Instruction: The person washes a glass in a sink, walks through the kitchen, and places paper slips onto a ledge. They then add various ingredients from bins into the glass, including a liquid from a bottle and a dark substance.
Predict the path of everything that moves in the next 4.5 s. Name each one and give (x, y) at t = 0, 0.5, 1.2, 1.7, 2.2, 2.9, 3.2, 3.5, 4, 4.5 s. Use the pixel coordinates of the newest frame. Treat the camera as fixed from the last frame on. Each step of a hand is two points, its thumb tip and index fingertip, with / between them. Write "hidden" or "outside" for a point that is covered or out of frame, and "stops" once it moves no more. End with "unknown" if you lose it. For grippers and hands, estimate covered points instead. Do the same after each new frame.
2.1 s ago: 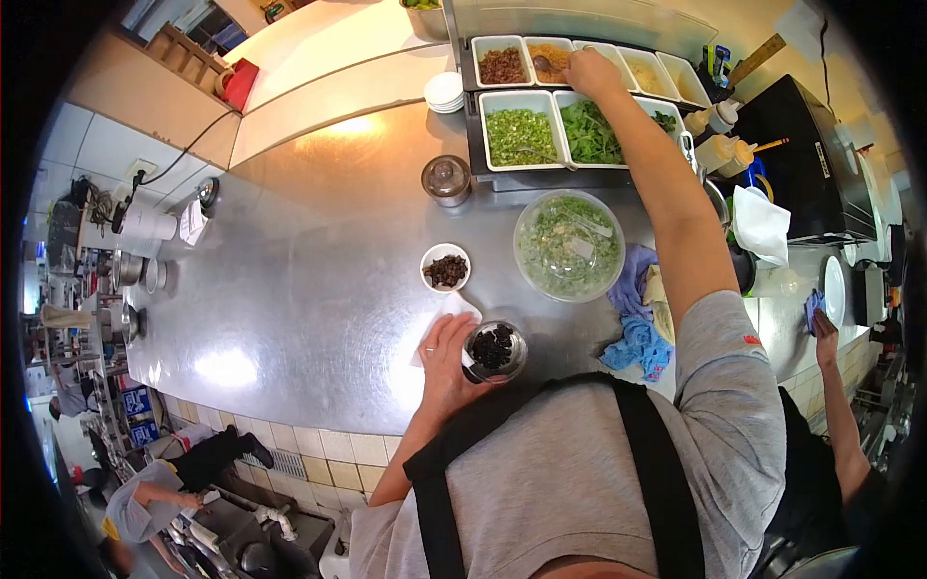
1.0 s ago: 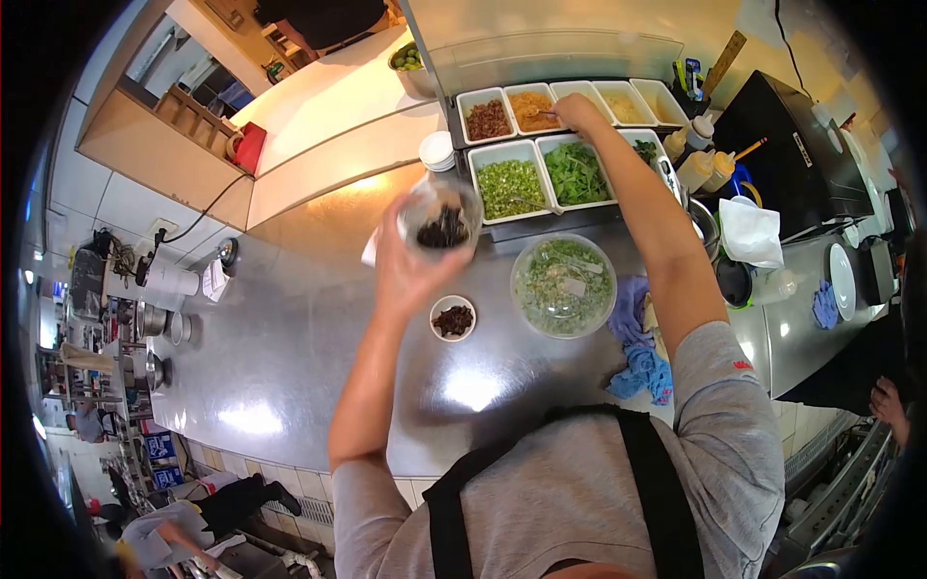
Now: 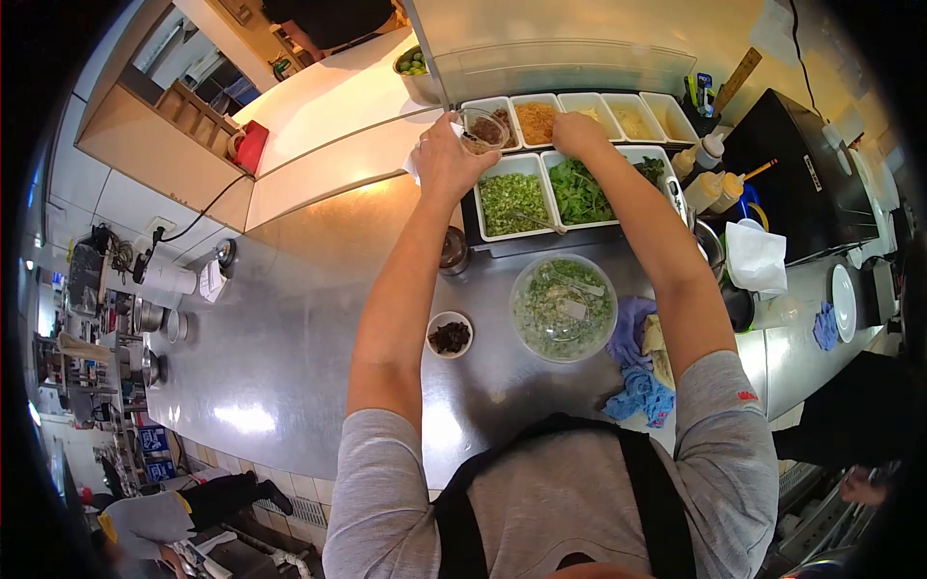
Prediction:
clear glass cup: (484, 135) (492, 131) (483, 131) (489, 129) (408, 173) (350, 351) (348, 351) (349, 352) (357, 349) (362, 354)
white paper napkin: (414, 164) (424, 158) (412, 162) (422, 160) (355, 212) (340, 399) (338, 397) (338, 399) (336, 391) (423, 432)
metal spoon: (530, 110) (551, 106) (546, 128) (498, 110) hidden hidden hidden hidden (689, 356) (669, 374)
left hand: (493, 157)/(452, 118) (504, 153)/(462, 116) (492, 153)/(448, 118) (503, 150)/(457, 115) (431, 192)/(383, 159) (366, 351)/(331, 348) (365, 352)/(329, 348) (366, 353)/(330, 349) (373, 365)/(327, 348) (436, 435)/(425, 418)
right hand: (560, 131)/(561, 133) (560, 103)/(559, 104) (554, 133)/(557, 135) (526, 106)/(520, 101) (574, 108)/(572, 99) (743, 266)/(742, 260) (708, 252)/(710, 248) (711, 258)/(715, 255) (703, 396)/(703, 385) (682, 401)/(683, 397)

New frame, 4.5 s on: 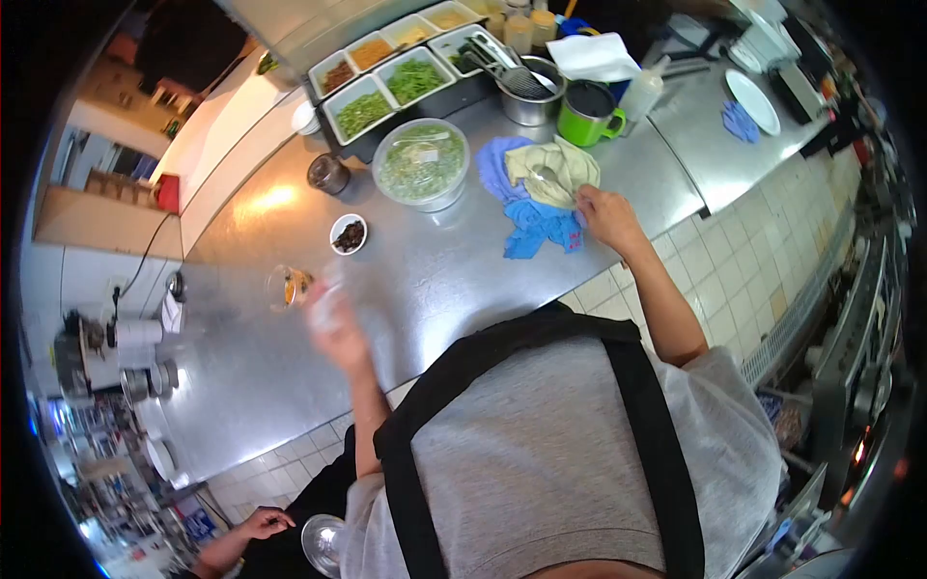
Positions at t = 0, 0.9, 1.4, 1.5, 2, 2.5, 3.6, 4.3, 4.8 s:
clear glass cup: (290, 287) (290, 287) (290, 287) (290, 287) (288, 287) (288, 282) (289, 284) (285, 133) (310, 88)
white paper napkin: (326, 297) (500, 202) (283, 362) (285, 358) (273, 330) (272, 319) (272, 320) (251, 179) (267, 134)
metal spoon: (553, 181) (570, 198) (405, 77) (362, 69) (328, 73) (321, 72) (331, 73) (345, 79) (310, 70)
left hand: (338, 296)/(324, 283) (534, 200)/(538, 188) (299, 316)/(250, 325) (303, 315)/(246, 325) (304, 283)/(243, 294) (300, 276)/(251, 287) (297, 277)/(251, 289) (297, 140)/(248, 127) (315, 95)/(271, 81)
right hand: (581, 201)/(583, 199) (593, 201)/(599, 200) (456, 73)/(459, 71) (405, 62)/(406, 59) (342, 69)/(347, 69) (332, 65)/(337, 66) (345, 65)/(350, 62) (353, 68)/(351, 76) (321, 55)/(328, 54)

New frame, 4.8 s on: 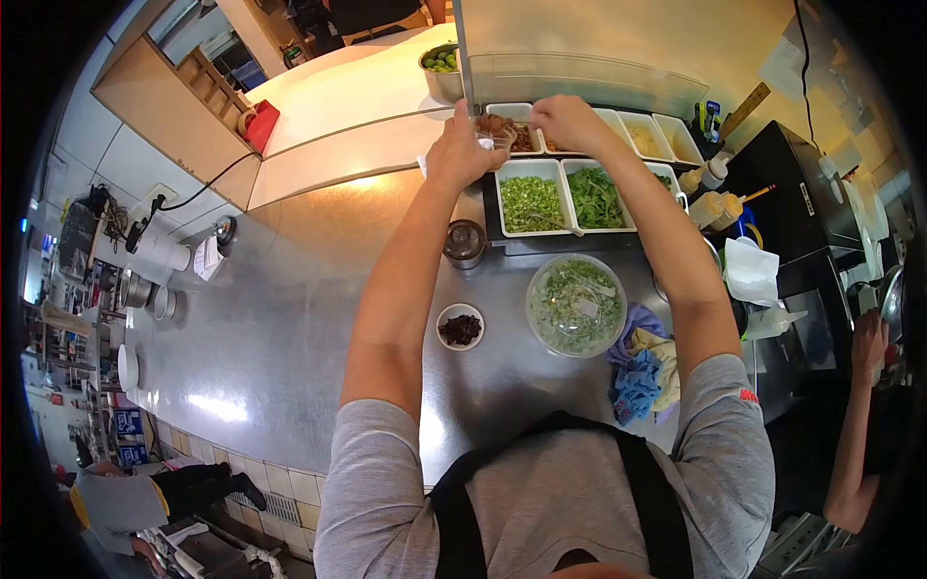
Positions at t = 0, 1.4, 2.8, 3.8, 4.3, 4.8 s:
clear glass cup: (492, 136) (480, 136) (465, 147) (420, 191) (375, 340) (457, 410)
white paper napkin: (426, 164) (414, 166) (400, 176) (392, 222) (362, 370) (437, 438)
metal spoon: (511, 123) (501, 120) (524, 140) (514, 133) hidden hidden
left hand: (505, 158)/(460, 102) (490, 160)/(445, 102) (478, 170)/(439, 109) (440, 211)/(376, 165) (401, 361)/(337, 317) (472, 438)/(432, 383)
right hand: (535, 117)/(539, 118) (528, 115)/(530, 115) (542, 134)/(536, 143) (530, 142)/(534, 144) (532, 149)/(536, 151) (508, 188)/(506, 188)

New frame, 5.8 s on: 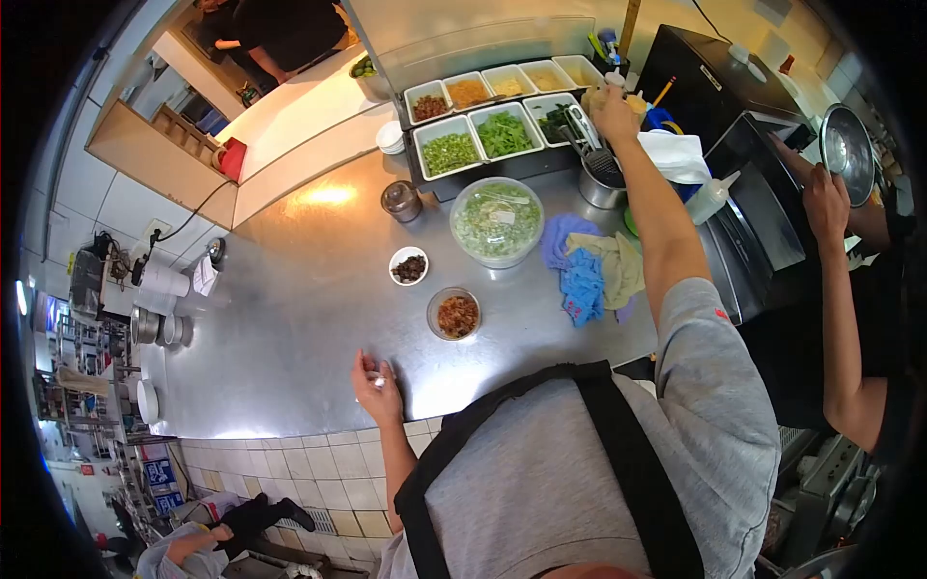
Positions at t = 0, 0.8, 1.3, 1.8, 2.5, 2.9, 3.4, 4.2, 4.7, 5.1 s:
squeeze bottle of amber liquid: (610, 110) (610, 110) (606, 105) (620, 67) (525, 278) (524, 272) (526, 274) (575, 193) (558, 181) (558, 181)
left hand: (383, 365)/(361, 353) (387, 365)/(368, 352) (386, 364)/(369, 352) (385, 365)/(370, 355) (388, 367)/(374, 356) stops
right hand: (597, 101)/(609, 92) (596, 136)/(593, 115) (597, 100)/(603, 86) (623, 58)/(643, 40) (494, 303)/(489, 291) (490, 298)/(492, 296) (491, 298)/(495, 295) (557, 209)/(571, 172) (577, 127)/(594, 108) (582, 107)/(597, 103)

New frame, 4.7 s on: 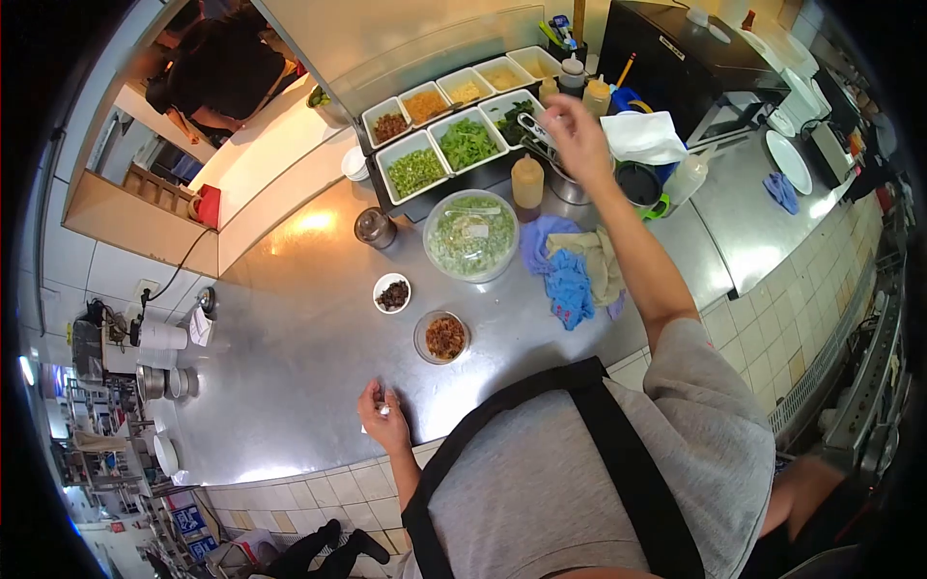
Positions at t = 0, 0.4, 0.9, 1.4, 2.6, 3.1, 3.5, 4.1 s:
squeeze bottle of dark sauce: (549, 88) (547, 91) (548, 89) (496, 209) (481, 305) (491, 302) (504, 308) (563, 93)
right hand: (536, 127)/(551, 102) (544, 100)/(559, 93) (532, 93)/(554, 86) (480, 224)/(472, 199) (475, 316)/(479, 313) (483, 312)/(481, 303) (499, 327)/(490, 297) (551, 99)/(565, 82)

